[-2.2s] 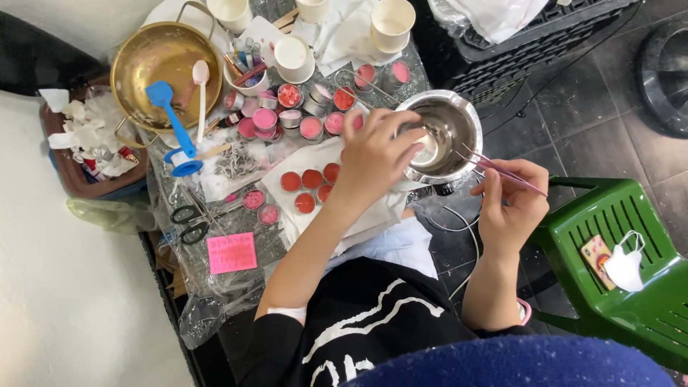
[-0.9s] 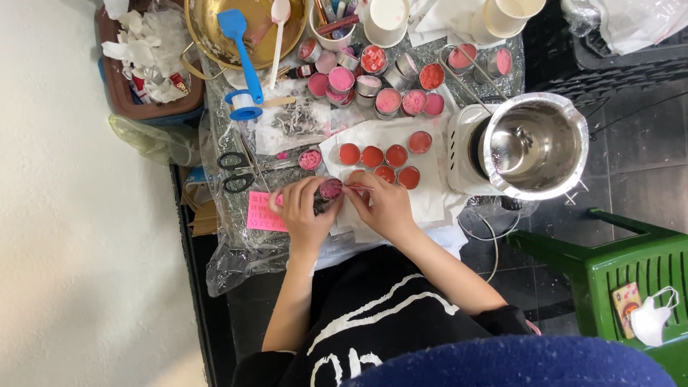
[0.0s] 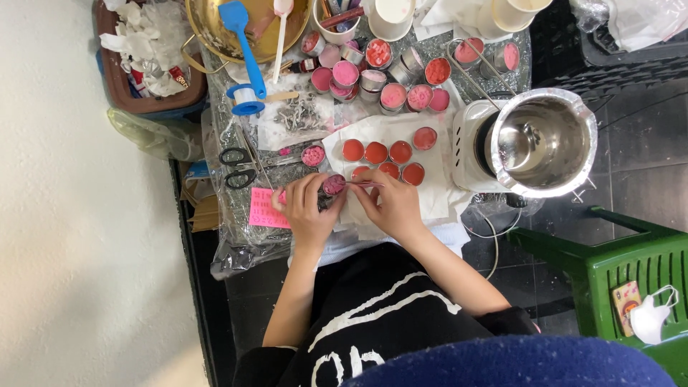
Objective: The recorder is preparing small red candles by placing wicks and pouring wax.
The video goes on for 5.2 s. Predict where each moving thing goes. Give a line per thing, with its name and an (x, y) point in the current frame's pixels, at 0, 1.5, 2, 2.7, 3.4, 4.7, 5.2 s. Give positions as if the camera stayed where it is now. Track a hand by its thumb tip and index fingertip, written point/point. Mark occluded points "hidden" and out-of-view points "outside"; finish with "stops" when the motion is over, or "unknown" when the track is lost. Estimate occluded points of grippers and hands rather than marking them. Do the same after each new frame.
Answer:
pink tweezers: (361, 184) (394, 181) (367, 196) (353, 199) (354, 194) (411, 188) (409, 188)
right hand: (352, 188)/(359, 179) (382, 186)/(390, 176) (354, 196)/(359, 188) (342, 195)/(347, 190) (343, 198)/(348, 190) (405, 190)/(408, 185) (406, 191)/(408, 184)

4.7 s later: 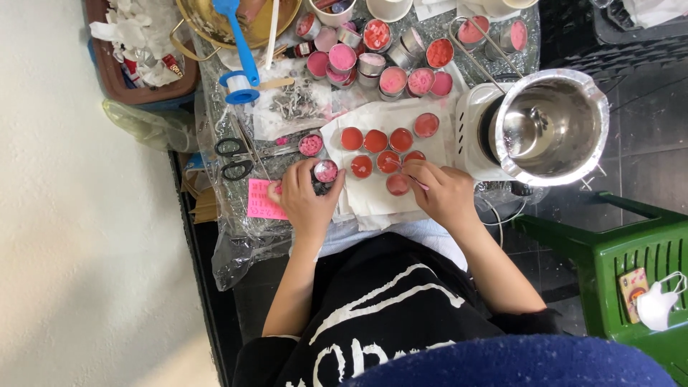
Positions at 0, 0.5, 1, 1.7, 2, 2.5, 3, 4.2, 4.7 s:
pink tweezers: (411, 176) (409, 177) (388, 183) (363, 188) (361, 190) (360, 192) (360, 190) stops
right hand: (405, 179)/(408, 173) (405, 179)/(407, 172) (384, 184)/(390, 177) (352, 190)/(358, 179) (350, 191)/(353, 183) (349, 193)/(352, 183) (349, 190)/(353, 183) stops

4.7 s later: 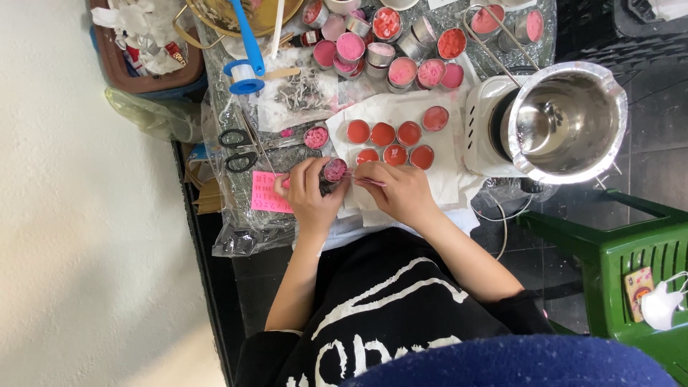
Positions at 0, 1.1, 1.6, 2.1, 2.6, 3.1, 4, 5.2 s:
pink tweezers: (367, 181) (441, 191) (439, 190) (436, 191) (437, 190) (439, 189) (439, 189) (444, 186)
left hand: (348, 176)/(327, 160) (353, 170)/(327, 158) (353, 170)/(328, 158) (353, 170)/(327, 158) (352, 170)/(327, 158) (358, 184)/(331, 158) (408, 203)/(401, 183) (415, 205)/(401, 181)
right hand: (356, 181)/(361, 174) (429, 189)/(437, 184) (425, 189)/(435, 184) (422, 191)/(429, 185) (423, 190)/(431, 185) (423, 187)/(431, 181) (424, 189)/(434, 181) (433, 188)/(441, 179)

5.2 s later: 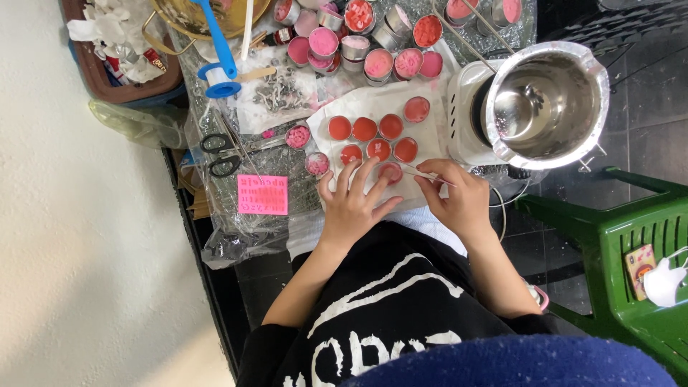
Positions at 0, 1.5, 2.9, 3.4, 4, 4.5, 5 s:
pink tweezers: (427, 175) (424, 174) (405, 169) (443, 161) (427, 168) (429, 170) (435, 169)
small metal tin of pale pink wax pieces: (316, 163) (314, 162) (336, 173) (315, 169) stops
left hand: (400, 197)/(384, 174) (325, 175)/(294, 147) (345, 184)/(321, 159) (326, 180)/(302, 155) stops
right hand: (416, 178)/(423, 168) (414, 174)/(422, 165) (392, 174)/(398, 167) (428, 159)/(438, 157) (419, 166)/(428, 163) (418, 163)/(425, 159) (421, 160)/(428, 158)

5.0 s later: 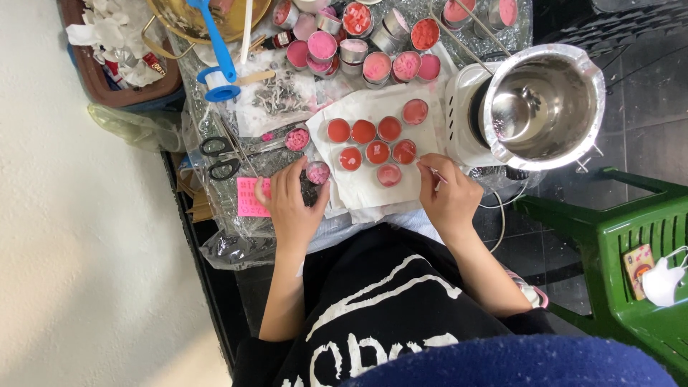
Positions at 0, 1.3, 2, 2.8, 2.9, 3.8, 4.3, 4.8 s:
pink tweezers: (434, 173) (381, 194) (382, 191) (395, 169) (390, 155) (359, 133) (358, 134) (364, 130)
small metal tin of pale pink wax pieces: (317, 172) (340, 180) (350, 186) (320, 174) (313, 173) stops
left hand: (329, 183)/(303, 159) (347, 190)/(326, 165) (354, 197)/(337, 172) (332, 185)/(305, 161) (325, 183)/(297, 160) stops
right hand: (421, 165)/(428, 162) (376, 196)/(383, 190) (368, 193)/(372, 185) (385, 171)/(386, 165) (385, 158)/(383, 151) (375, 142)/(364, 129) (370, 143)/(364, 131) (367, 138)/(365, 128)

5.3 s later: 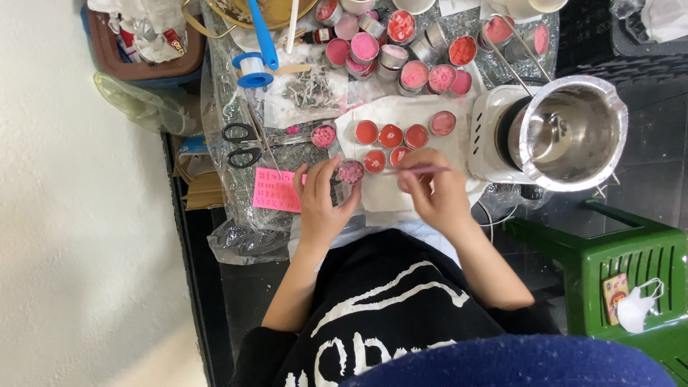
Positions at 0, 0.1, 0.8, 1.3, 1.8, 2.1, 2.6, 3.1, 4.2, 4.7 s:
pink tweezers: (415, 171) (402, 182) (389, 188) (388, 187) (408, 170) (427, 151) (406, 162) (383, 192) (384, 192) (373, 134)
small metal tin of pale pink wax pieces: (350, 171) (354, 172) (362, 175) (362, 177) (346, 172) (327, 167) stops
left hand: (357, 183)/(336, 158) (360, 185)/(341, 158) (365, 189)/(350, 162) (365, 188)/(350, 163) (355, 185)/(333, 158) (346, 178)/(321, 153) (373, 185)/(369, 169) (357, 173)/(353, 167) (355, 175)/(352, 171) (338, 173)/(327, 159)
right hand: (404, 172)/(410, 158) (395, 183)/(399, 173) (376, 191)/(381, 178) (375, 188)/(382, 177) (396, 173)/(400, 167) (417, 156)/(422, 148) (404, 165)/(402, 161) (383, 192)/(393, 187) (375, 190)/(380, 185) (370, 138)/(376, 133)

